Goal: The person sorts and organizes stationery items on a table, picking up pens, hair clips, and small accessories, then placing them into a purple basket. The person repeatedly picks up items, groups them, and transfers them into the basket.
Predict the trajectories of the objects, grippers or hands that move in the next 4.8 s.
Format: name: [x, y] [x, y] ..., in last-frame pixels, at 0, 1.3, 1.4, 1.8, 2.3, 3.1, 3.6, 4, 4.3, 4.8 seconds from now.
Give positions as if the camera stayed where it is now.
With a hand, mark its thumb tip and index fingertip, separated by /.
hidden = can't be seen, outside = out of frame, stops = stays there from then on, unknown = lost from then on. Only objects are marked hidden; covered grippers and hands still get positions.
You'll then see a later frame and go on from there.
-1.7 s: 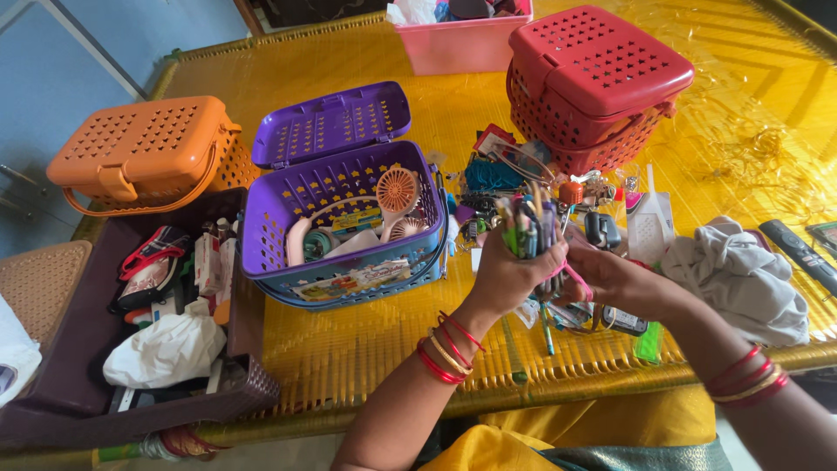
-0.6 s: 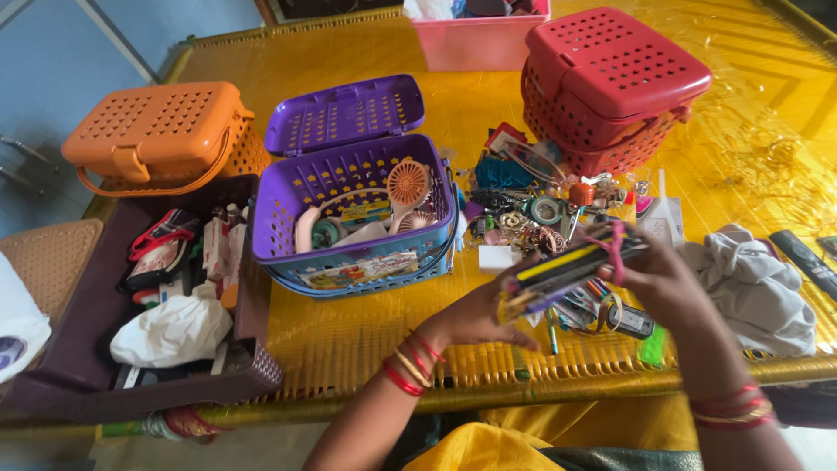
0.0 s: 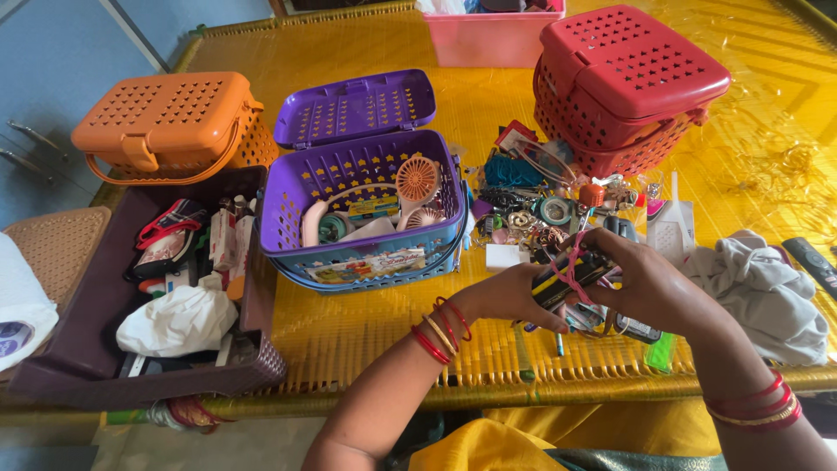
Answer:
bundle of pens and pencils: [573, 277] [545, 258] [551, 255] [558, 242] [549, 236] [549, 235] [536, 246] [538, 243] [541, 235] [521, 199]
pink elastic band: [572, 268] [546, 254] [541, 247] [553, 212] [557, 224] [562, 243] [521, 240] [521, 251] [521, 246] hidden
left hand: [562, 332]/[563, 308] [547, 296]/[543, 281] [550, 296]/[548, 275] [564, 302]/[558, 269] [548, 289]/[546, 280] [552, 287]/[552, 275] [536, 297]/[547, 290] [537, 304]/[550, 278] [542, 293]/[543, 277] [535, 260]/[521, 225]
right hand: [584, 295]/[578, 249] [572, 253]/[544, 225] [545, 246]/[532, 236] [562, 210]/[554, 199] [543, 218]/[534, 215] [539, 236]/[526, 232] [532, 239]/[505, 228] [531, 255]/[515, 247] [534, 252]/[511, 240] [487, 216]/[499, 181]

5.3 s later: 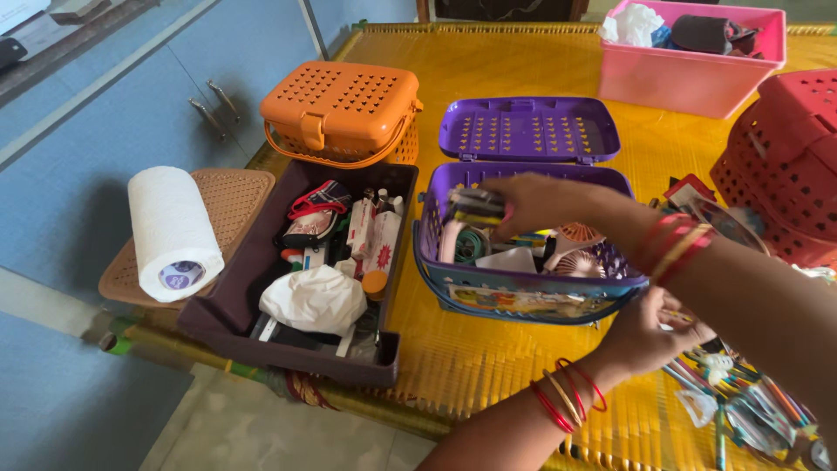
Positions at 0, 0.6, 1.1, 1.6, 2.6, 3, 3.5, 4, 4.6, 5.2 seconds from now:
bundle of pens and pencils: [489, 209] [477, 235] [486, 217] [498, 256] [516, 253] stops
large black hair claw clip: [702, 272] [702, 272] [702, 272] [702, 272] [702, 272] [705, 267] [691, 178] [494, 213] [771, 265] [817, 284]
left hand: [716, 330]/[690, 304] [712, 338]/[706, 322] [693, 326]/[686, 300] [691, 331]/[682, 309] [658, 322]/[664, 304] [659, 319]/[662, 294] [672, 318]/[669, 292] [676, 314]/[664, 303] [713, 317]/[713, 283] [715, 322]/[716, 296]
right hand: [497, 243]/[481, 204] [487, 254]/[485, 230] [488, 236]/[504, 222] [514, 273]/[494, 242] [767, 300]/[756, 284] [702, 283]/[704, 260] [708, 189]/[703, 175] [504, 203]/[488, 205] [793, 261]/[774, 252] [814, 307]/[811, 273]

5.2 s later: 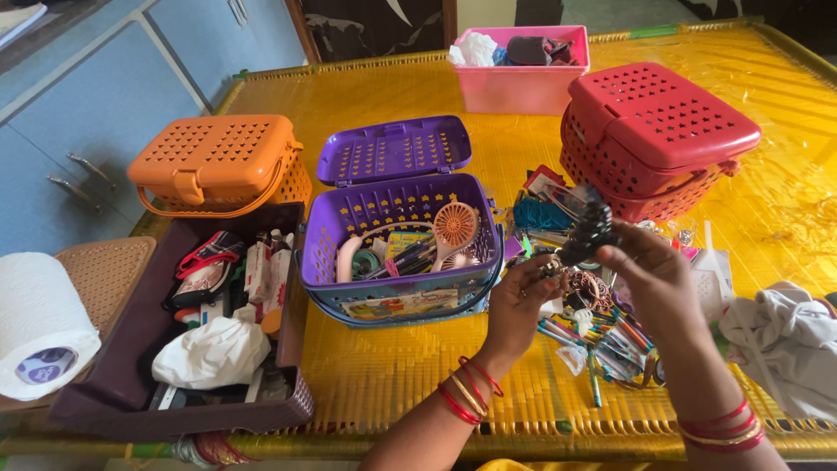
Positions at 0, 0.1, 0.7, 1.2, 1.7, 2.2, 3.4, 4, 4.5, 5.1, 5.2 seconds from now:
large black hair claw clip: [587, 233] [608, 226] [487, 229] [391, 212] [369, 248] stops
gold hair clip: [545, 265] [545, 265] [545, 265] [545, 265] [545, 265] [545, 265] [549, 264] [603, 228] [550, 207] [396, 235] [402, 235]
left hand: [551, 281]/[551, 259] [550, 279]/[550, 258] [506, 246]/[499, 227] [402, 224]/[383, 223] [385, 234]/[360, 228] [372, 225]/[368, 219] [665, 459]/[698, 443] [605, 248]/[606, 208] [546, 221]/[545, 192] [385, 220]/[384, 214] [387, 223]/[388, 221]
right hand: [604, 252]/[602, 226] [629, 249]/[624, 217] [536, 274]/[532, 225] [534, 258]/[535, 240] [545, 253]/[545, 238] [555, 253]/[555, 238] [548, 276]/[551, 269] [603, 238]/[600, 229] [604, 232]/[590, 225] [590, 242]/[582, 238] [591, 242]/[583, 236]

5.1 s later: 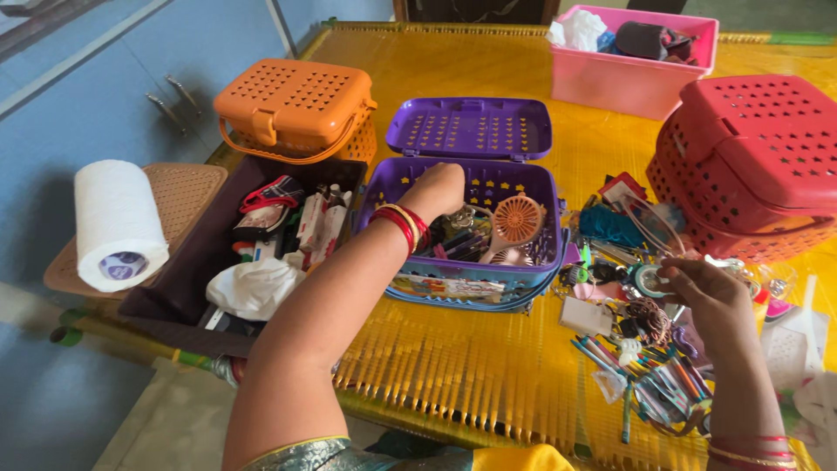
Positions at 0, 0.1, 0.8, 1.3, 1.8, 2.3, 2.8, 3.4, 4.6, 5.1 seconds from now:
brown patterned hair clip: [647, 319] [647, 319] [654, 321] [672, 304] [667, 275] [442, 183] [402, 225] hidden hidden hidden
white charger block: [586, 315] [586, 315] [586, 315] [586, 315] [586, 315] [586, 315] [586, 315] [586, 315] [460, 185] [465, 199]
left hand: [450, 198]/[450, 191] [452, 201]/[453, 199] [651, 265]/[657, 261] [657, 288]/[666, 283] [661, 304]/[693, 242] [445, 209]/[445, 155] [417, 223]/[411, 192] [472, 199]/[472, 174] [625, 299]/[617, 298] [615, 310]/[620, 302]
right hand: [675, 272]/[666, 264] [676, 272]/[667, 263] [673, 304]/[668, 296] [653, 328]/[664, 302] [709, 275]/[682, 258] [697, 262]/[678, 255] [695, 268]/[679, 266] [627, 295]/[631, 279] [460, 203]/[457, 172] [542, 173]/[541, 160]

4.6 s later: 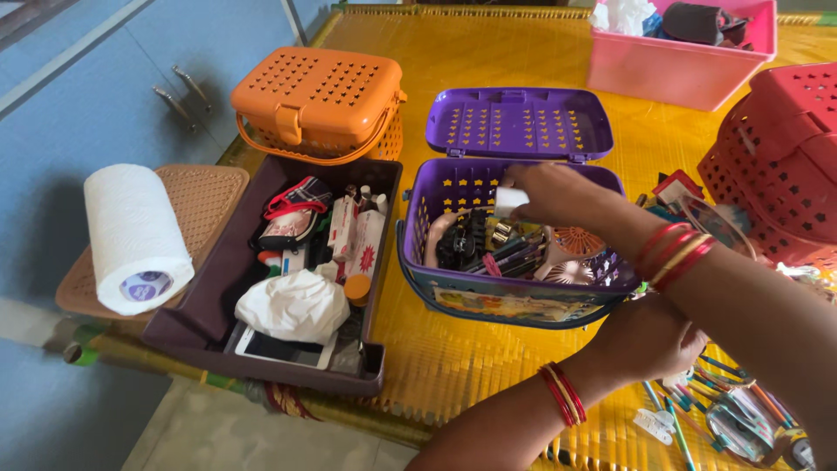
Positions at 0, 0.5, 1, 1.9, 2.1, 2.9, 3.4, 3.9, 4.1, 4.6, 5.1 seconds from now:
green tape roll: [721, 295] [721, 295] [732, 299] [609, 183] [607, 185] [739, 290] [582, 262] [584, 274] hidden hidden hidden
coiled white cable: [692, 345] [692, 345] [692, 345] [692, 345] [692, 345] [692, 345] [692, 345] [692, 345] [692, 345] [688, 331] [724, 315]
left hand: [706, 330]/[695, 328] [689, 339]/[695, 330] [674, 357]/[690, 340] [670, 349]/[681, 332] [687, 332]/[693, 321] [713, 330]/[714, 319] [707, 319]/[707, 316] [700, 321]/[697, 317] [692, 315]/[697, 310] [669, 320]/[683, 309] [696, 322]/[702, 307]
right hand: [512, 221]/[506, 186] [612, 191]/[609, 175] [742, 316]/[734, 269] [628, 206]/[626, 153] [622, 197]/[609, 155] [778, 303]/[751, 266] [594, 280]/[570, 240] [608, 284]/[578, 281] [616, 258]/[590, 247] [682, 353]/[704, 349] [732, 329]/[716, 325]

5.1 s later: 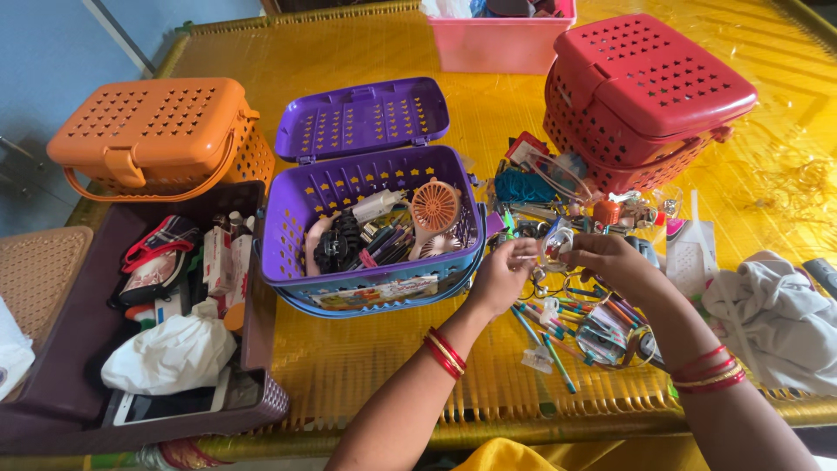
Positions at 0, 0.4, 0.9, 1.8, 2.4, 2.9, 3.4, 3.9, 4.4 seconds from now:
coiled white cable: [555, 246] [545, 243] [533, 238] [533, 242] [530, 240] [528, 245] [526, 242] [525, 189] [413, 239]
left hand: [536, 258]/[539, 244] [538, 255]/[537, 252] [528, 244]/[530, 248] [524, 246]/[530, 249] [527, 244]/[525, 248] [527, 247]/[522, 235] [519, 242]/[523, 243] [517, 237]/[517, 235] [522, 237]/[522, 239]
right hand: [566, 256]/[557, 256] [558, 258]/[548, 247] [551, 242]/[541, 242] [554, 241]/[543, 235] [551, 240]/[547, 235] [537, 260]/[532, 235] [542, 243]/[542, 232] [548, 189]/[545, 180] [438, 240]/[425, 240]

